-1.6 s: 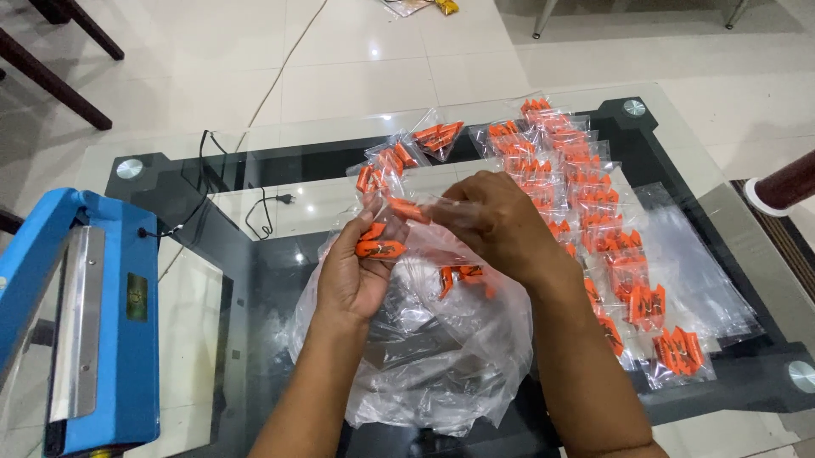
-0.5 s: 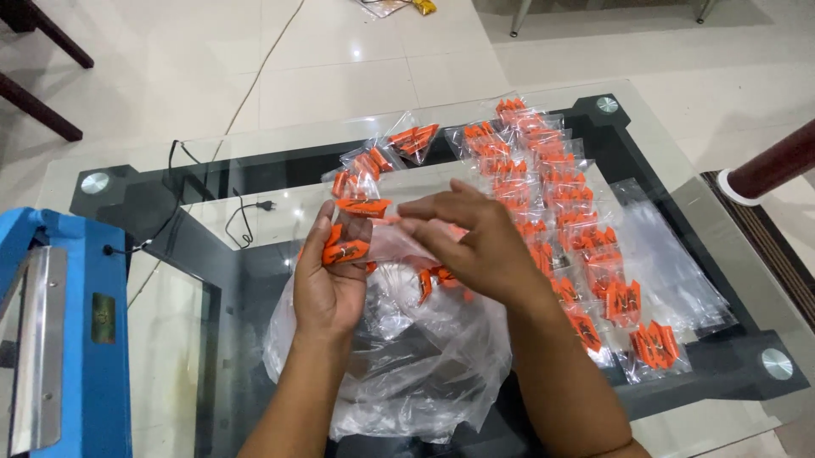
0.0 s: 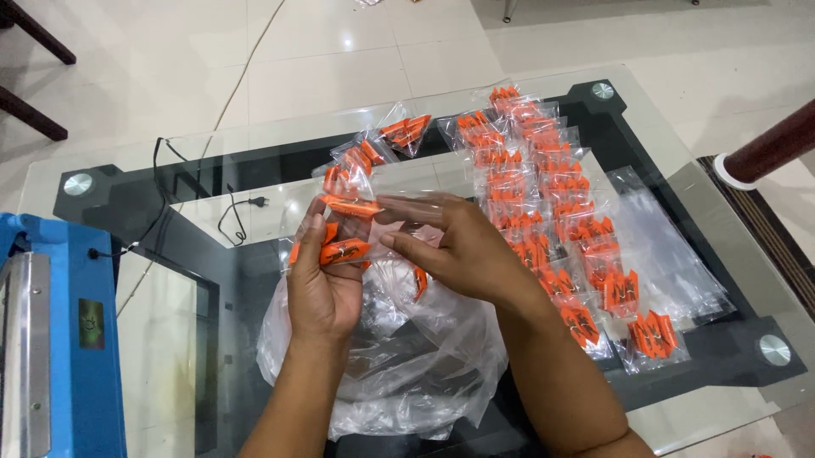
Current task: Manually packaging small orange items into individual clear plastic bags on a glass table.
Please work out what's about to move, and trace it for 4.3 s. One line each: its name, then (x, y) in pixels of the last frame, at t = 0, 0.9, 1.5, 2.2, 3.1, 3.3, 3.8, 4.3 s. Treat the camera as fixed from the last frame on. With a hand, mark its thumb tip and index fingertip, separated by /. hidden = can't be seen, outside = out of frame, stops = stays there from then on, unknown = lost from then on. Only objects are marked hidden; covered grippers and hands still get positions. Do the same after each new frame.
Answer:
small clear plastic bag with three orange clothespins: (350, 229) (357, 223) (370, 228) (382, 219) (392, 221) (395, 223) (396, 227) (377, 231)
left hand: (314, 222)/(318, 204) (317, 220)/(331, 198) (329, 220)/(336, 195) (352, 224)/(354, 200) (369, 229)/(371, 208) (383, 233)/(383, 209) (384, 236)/(385, 213) (343, 218)/(358, 206)
right hand: (387, 238)/(370, 213) (392, 224)/(377, 196) (403, 240)/(387, 214) (406, 225)/(392, 200) (423, 211)/(400, 189) (405, 212)/(404, 187) (422, 214)/(399, 197) (420, 222)/(411, 200)

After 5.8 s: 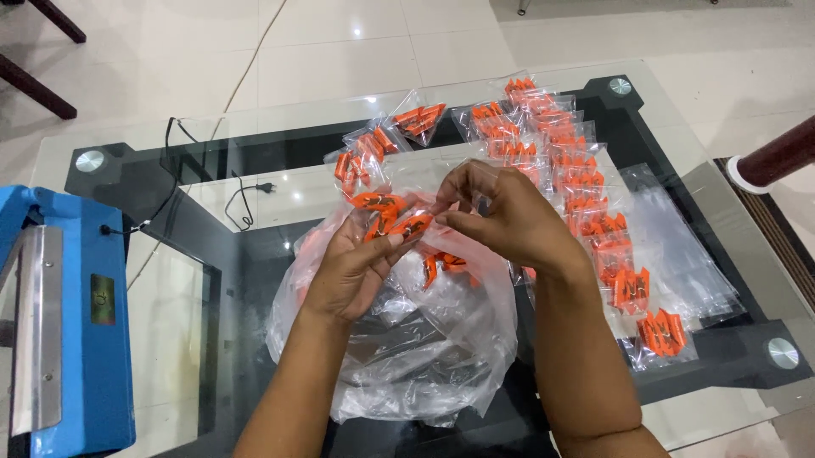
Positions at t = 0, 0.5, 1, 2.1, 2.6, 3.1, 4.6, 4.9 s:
small clear plastic bag with three orange clothespins: (401, 211) (417, 204) (422, 206) (430, 256) (416, 206) (406, 204) stops
left hand: (400, 239)/(390, 192) (400, 237)/(398, 213) (402, 224)/(403, 214) (427, 270)/(420, 250) (391, 228)/(379, 183) (374, 210)/(361, 187) (383, 229)/(369, 195) (385, 229)/(370, 195)
right hand: (445, 217)/(441, 206) (465, 194)/(456, 172) (460, 208)/(455, 178) (463, 248)/(488, 246) (459, 194)/(461, 194) (462, 217)/(450, 189) (497, 172)/(500, 157) (504, 174)/(466, 197)

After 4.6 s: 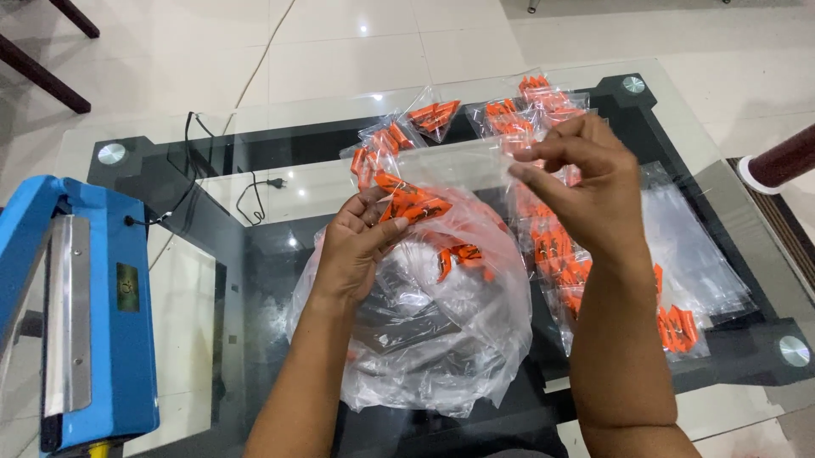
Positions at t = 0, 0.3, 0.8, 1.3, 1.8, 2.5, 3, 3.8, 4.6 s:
small clear plastic bag with three orange clothespins: (427, 191) (426, 194) (430, 204) (426, 201) (424, 197) (427, 209) (425, 210) (433, 226) (425, 204)
left hand: (401, 223)/(387, 190) (403, 223)/(388, 190) (410, 227)/(395, 193) (410, 215)/(392, 191) (393, 203)/(388, 191) (403, 205)/(397, 209) (402, 205)/(400, 201) (401, 215)/(396, 213) (396, 223)/(397, 199)
right hand: (515, 168)/(519, 153) (528, 169)/(488, 192) (478, 242)/(463, 201) (470, 244)/(455, 219) (463, 235)/(449, 212) (462, 236)/(449, 220) (466, 226)/(443, 206) (479, 214)/(444, 180) (480, 188)/(483, 148)

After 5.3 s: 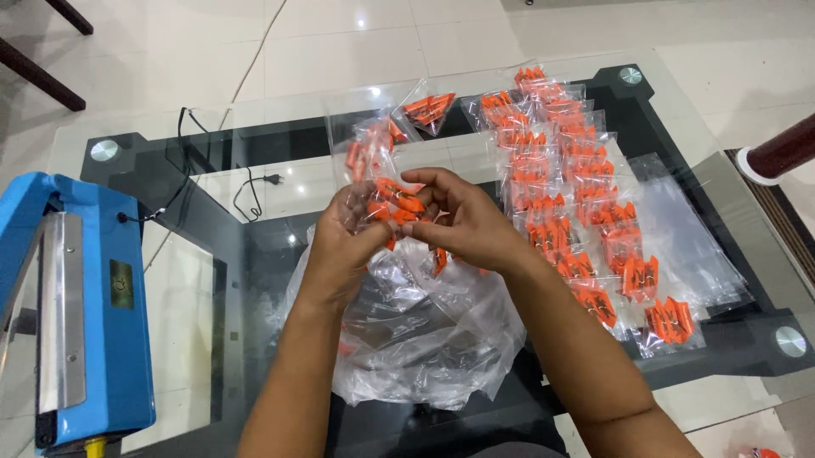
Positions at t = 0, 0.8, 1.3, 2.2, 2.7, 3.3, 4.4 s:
small clear plastic bag with three orange clothespins: (388, 193) (387, 192) (382, 198) (405, 212) (423, 166) (414, 168) (409, 171)
left hand: (397, 225)/(380, 190) (386, 202)/(371, 192) (384, 198)/(371, 194) (405, 210)/(390, 193) (422, 231)/(388, 182) (387, 203)/(377, 182) (404, 207)/(385, 191)
right hand: (404, 232)/(403, 176) (402, 233)/(398, 211) (398, 239)/(397, 222) (419, 209)/(424, 198) (445, 167)/(451, 159) (434, 183)/(437, 172) (432, 184)/(450, 146)

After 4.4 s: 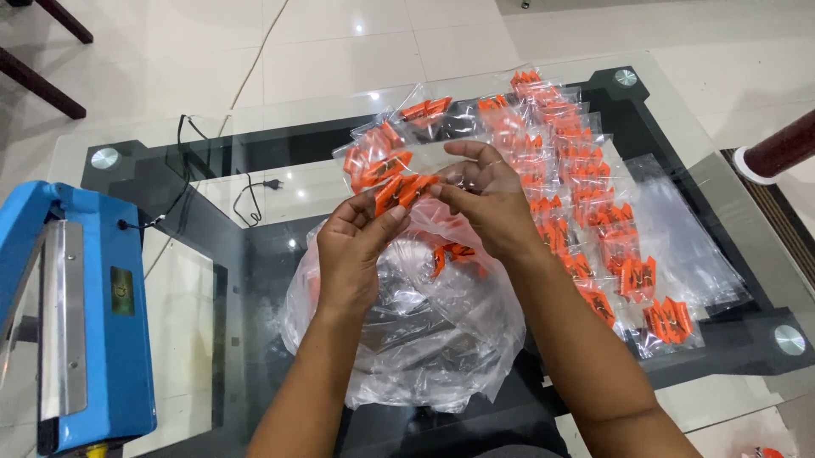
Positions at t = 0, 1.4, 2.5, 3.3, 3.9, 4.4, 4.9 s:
small clear plastic bag with three orange clothespins: (406, 176) (405, 180) (412, 185) (419, 219) (415, 219) (409, 210) (406, 213)
left hand: (401, 211)/(383, 195) (399, 212)/(381, 198) (397, 217)/(393, 187) (416, 259)/(406, 218) (417, 243)/(409, 220) (407, 233)/(398, 201) (411, 229)/(401, 207)
right hand: (430, 188)/(447, 150) (476, 157)/(474, 142) (436, 184)/(438, 178) (437, 213)/(438, 211) (432, 221)/(435, 206) (424, 229)/(421, 216) (432, 206)/(427, 203)

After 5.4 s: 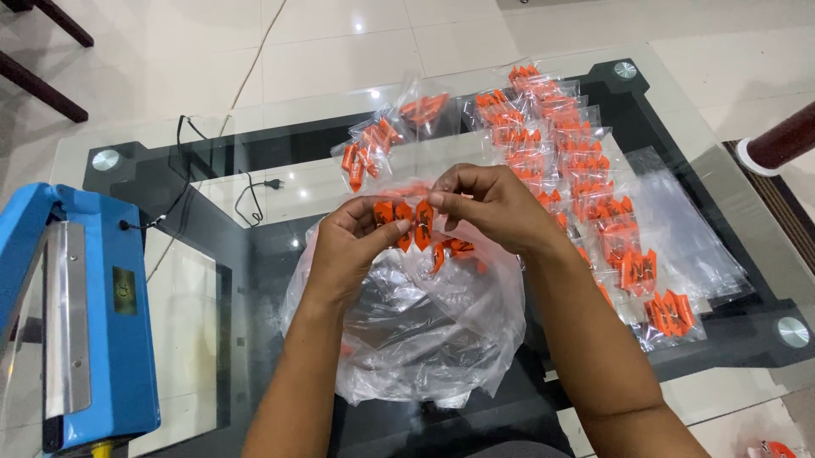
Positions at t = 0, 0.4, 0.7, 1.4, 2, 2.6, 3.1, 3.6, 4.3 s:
small clear plastic bag with three orange clothespins: (404, 210) (403, 212) (401, 212) (405, 213) (404, 211) (408, 207) (404, 197) (411, 197) (413, 180)
left hand: (409, 225)/(399, 202) (415, 231)/(403, 200) (421, 229)/(406, 201) (379, 200)/(378, 188) (371, 201)/(367, 194) (372, 203)/(361, 201) (379, 210)/(369, 185) (376, 202)/(375, 192) (402, 211)/(377, 176)
right hand: (429, 204)/(430, 203) (432, 202)/(425, 184) (424, 218)/(423, 207) (428, 201)/(426, 191) (431, 184)/(431, 177) (436, 182)/(444, 170) (437, 191)/(432, 165) (450, 185)/(444, 177) (436, 190)/(448, 138)

